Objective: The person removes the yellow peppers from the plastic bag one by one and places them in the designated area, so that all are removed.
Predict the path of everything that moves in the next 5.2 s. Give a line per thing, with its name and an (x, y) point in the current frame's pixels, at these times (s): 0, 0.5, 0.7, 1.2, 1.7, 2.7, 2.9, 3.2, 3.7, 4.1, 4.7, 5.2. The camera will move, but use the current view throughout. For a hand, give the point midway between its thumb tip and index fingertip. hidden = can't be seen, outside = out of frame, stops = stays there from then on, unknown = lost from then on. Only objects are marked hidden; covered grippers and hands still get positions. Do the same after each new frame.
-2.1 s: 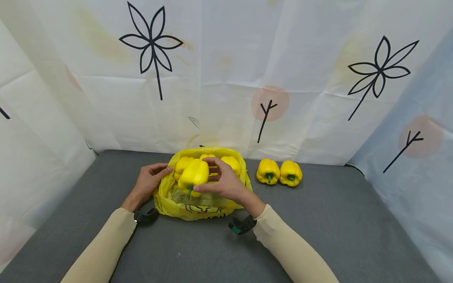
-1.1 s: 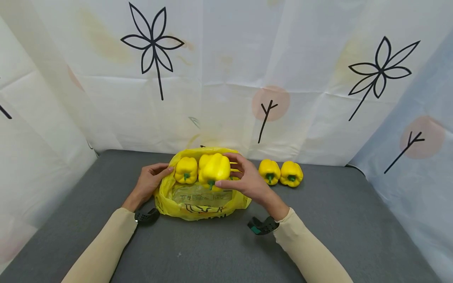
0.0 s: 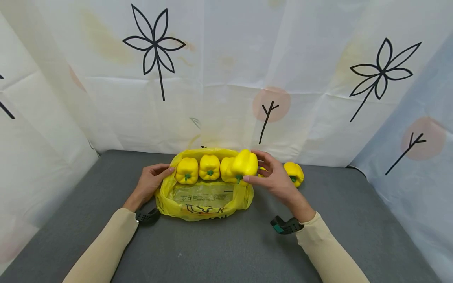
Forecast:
yellow bell pepper: (244, 165) (256, 164) (261, 164) (274, 163) (283, 162) (304, 158) (309, 158) (316, 158) (323, 160) (325, 166) (321, 176) (316, 179)
right hand: (247, 164) (261, 163) (266, 162) (279, 161) (288, 159) (311, 155) (315, 155) (323, 155) (331, 157) (334, 162) (328, 171) (322, 173)

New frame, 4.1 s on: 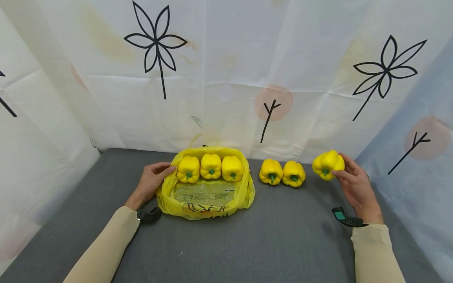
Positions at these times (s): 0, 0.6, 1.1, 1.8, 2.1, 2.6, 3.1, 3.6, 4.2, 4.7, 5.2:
yellow bell pepper: (328, 165) (323, 175) (318, 178) stops
right hand: (337, 161) (330, 170) (324, 173) (322, 172) stops

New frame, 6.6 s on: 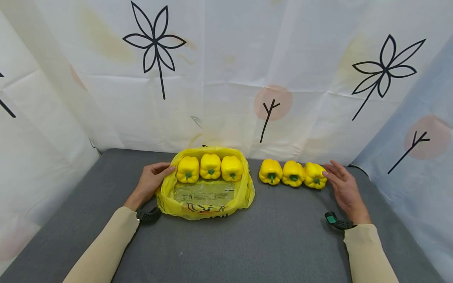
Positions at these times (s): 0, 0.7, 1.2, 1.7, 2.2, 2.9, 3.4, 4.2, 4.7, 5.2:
right hand: (328, 165) (333, 160) (331, 157) (326, 155) (312, 154) (291, 149) (276, 148) (253, 149) (239, 153) (232, 156)

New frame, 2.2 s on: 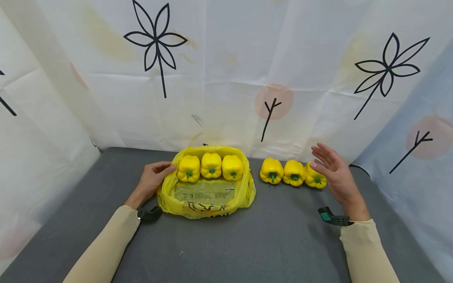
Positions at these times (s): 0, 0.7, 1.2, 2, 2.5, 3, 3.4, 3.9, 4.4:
right hand: (314, 153) (292, 149) (278, 147) (254, 148) (240, 152) (233, 155) (232, 156) (230, 158) (229, 161)

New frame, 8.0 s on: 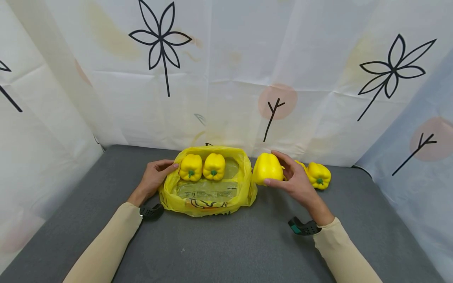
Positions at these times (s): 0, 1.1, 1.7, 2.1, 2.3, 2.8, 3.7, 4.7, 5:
yellow bell pepper: (268, 169) (284, 180) (284, 185) (282, 188) (280, 191) (278, 194) stops
right hand: (267, 165) (283, 176) (284, 180) (281, 183) (280, 185) (276, 189) stops

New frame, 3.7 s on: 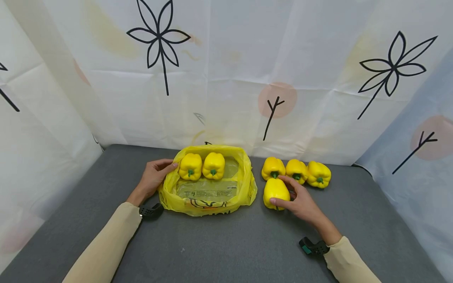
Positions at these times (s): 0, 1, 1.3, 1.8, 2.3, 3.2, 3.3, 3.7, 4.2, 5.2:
right hand: (275, 187) (275, 188) (276, 187) (278, 186) (282, 181) (286, 176) (284, 176) (277, 171) (264, 165) (237, 152)

